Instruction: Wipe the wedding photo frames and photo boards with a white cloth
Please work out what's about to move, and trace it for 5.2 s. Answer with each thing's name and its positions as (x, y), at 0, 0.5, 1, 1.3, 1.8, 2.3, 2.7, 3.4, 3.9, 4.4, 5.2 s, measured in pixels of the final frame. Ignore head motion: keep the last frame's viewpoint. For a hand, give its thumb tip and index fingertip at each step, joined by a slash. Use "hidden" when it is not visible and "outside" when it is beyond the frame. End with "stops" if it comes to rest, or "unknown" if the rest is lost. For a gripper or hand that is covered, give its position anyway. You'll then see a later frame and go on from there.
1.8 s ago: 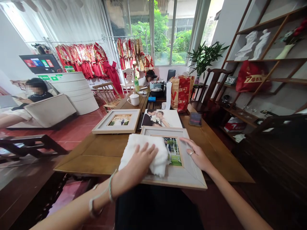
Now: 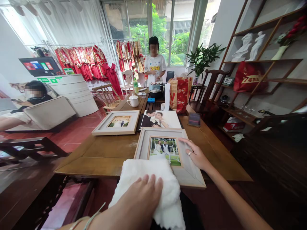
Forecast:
white cloth: (148, 188) (158, 136) (175, 181) (168, 157) (164, 136) (173, 175) (164, 139) (173, 182) (160, 136) (161, 179) (150, 146)
left hand: (149, 208)/(161, 185) (160, 139)/(168, 132) (171, 195)/(184, 187) (170, 165)/(178, 154) (165, 141)/(175, 137) (178, 187)/(187, 173) (168, 143)/(175, 134) (175, 198)/(186, 184) (163, 139)/(171, 130) (165, 191)/(174, 177) (151, 151)/(159, 147)
right hand: (187, 151)/(178, 139) (185, 150)/(178, 137) (184, 146)/(178, 137) (185, 145)/(179, 137) (186, 149)/(180, 137) (185, 145)/(179, 139) (186, 147)/(182, 138) stops

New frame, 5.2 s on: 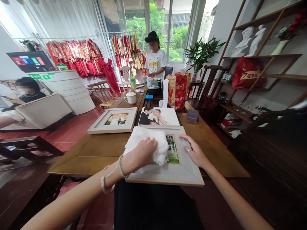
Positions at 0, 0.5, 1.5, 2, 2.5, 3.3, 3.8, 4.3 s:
white cloth: (146, 145) (139, 154) (137, 151) (140, 146) (147, 156) (159, 168) (161, 148) (169, 165)
left hand: (147, 150)/(156, 146) (138, 163)/(153, 150) (132, 164)/(150, 146) (138, 157)/(149, 145) (144, 166)/(157, 151) (159, 177)/(171, 160) (164, 154)/(171, 148) (172, 172)/(180, 160)

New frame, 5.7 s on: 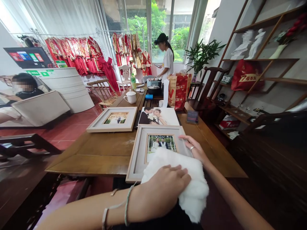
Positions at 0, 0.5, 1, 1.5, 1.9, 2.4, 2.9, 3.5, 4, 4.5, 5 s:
white cloth: (177, 178) (162, 132) (173, 181) (157, 134) (166, 175) (153, 139) (150, 173) (148, 134) (139, 175) (144, 147) (150, 149)
left hand: (178, 189)/(191, 182) (165, 137)/(175, 129) (178, 195)/(191, 184) (162, 137)/(169, 130) (170, 184)/(178, 172) (157, 141)/(165, 136) (155, 181)/(167, 171) (146, 139)/(158, 131) (140, 190)/(157, 172) (142, 155)/(156, 143) (148, 158)/(161, 146)
right hand: (185, 142)/(180, 138) (185, 146)/(180, 137) stops

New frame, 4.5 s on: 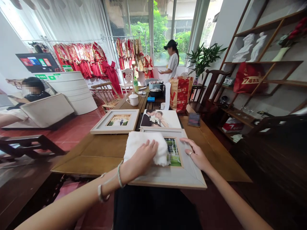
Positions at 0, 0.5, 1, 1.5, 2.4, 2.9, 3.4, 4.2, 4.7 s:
white cloth: (146, 148) (152, 151) (166, 151) (174, 150) (151, 152) (161, 148) (118, 159) (96, 150) (96, 150)
light wooden frame with garden wedding photo: (166, 153) (166, 153) (166, 154) (167, 153) (167, 152) (166, 153) (165, 152) (164, 153) (156, 148)
left hand: (145, 157)/(158, 145) (150, 160)/(163, 148) (169, 159)/(178, 149) (176, 159)/(186, 150) (155, 162)/(167, 149) (166, 158)/(176, 150) (119, 163)/(132, 154) (136, 165)/(131, 163) (108, 161)/(109, 159)
right hand: (187, 151)/(180, 140) (187, 150)/(181, 140) (189, 148)/(183, 140) (193, 142)/(189, 135) (189, 148)/(188, 136) (189, 147)/(188, 134) (186, 147)/(189, 134) (189, 164)/(188, 157) (180, 167)/(182, 153)

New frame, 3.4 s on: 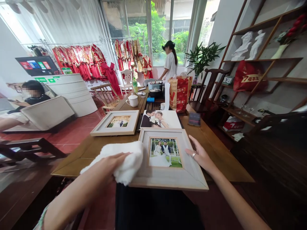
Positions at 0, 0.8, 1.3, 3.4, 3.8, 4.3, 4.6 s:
white cloth: (118, 161) (97, 153) stops
light wooden frame with garden wedding photo: (166, 153) (164, 154) (157, 149) (114, 118) stops
left hand: (118, 166)/(131, 156) (135, 168)/(131, 166) (107, 165)/(107, 163) (94, 119)/(92, 116) (119, 114)/(121, 112) (146, 114)/(143, 114) unknown
right hand: (186, 148)/(189, 135) (189, 166)/(189, 158) (181, 170)/(182, 154) (120, 119)/(123, 114) (156, 107)/(157, 106) (172, 113)/(174, 110) (176, 110)/(178, 109)

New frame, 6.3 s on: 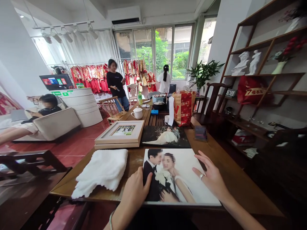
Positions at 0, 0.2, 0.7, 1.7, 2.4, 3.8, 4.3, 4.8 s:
white cloth: (103, 171) (103, 171) (103, 171) (104, 169) (155, 174) (157, 159) (158, 163) (158, 162)
left hand: (149, 173)/(145, 172) (150, 172)/(144, 170) (166, 203)/(156, 168) (97, 194)/(106, 171) (148, 191)/(157, 170) (152, 173)/(159, 155) (152, 178)/(168, 159) (154, 178)/(169, 159)
right hand: (193, 167)/(194, 157) (194, 167)/(194, 157) (194, 167)/(193, 159) (192, 164)/(188, 157) stops

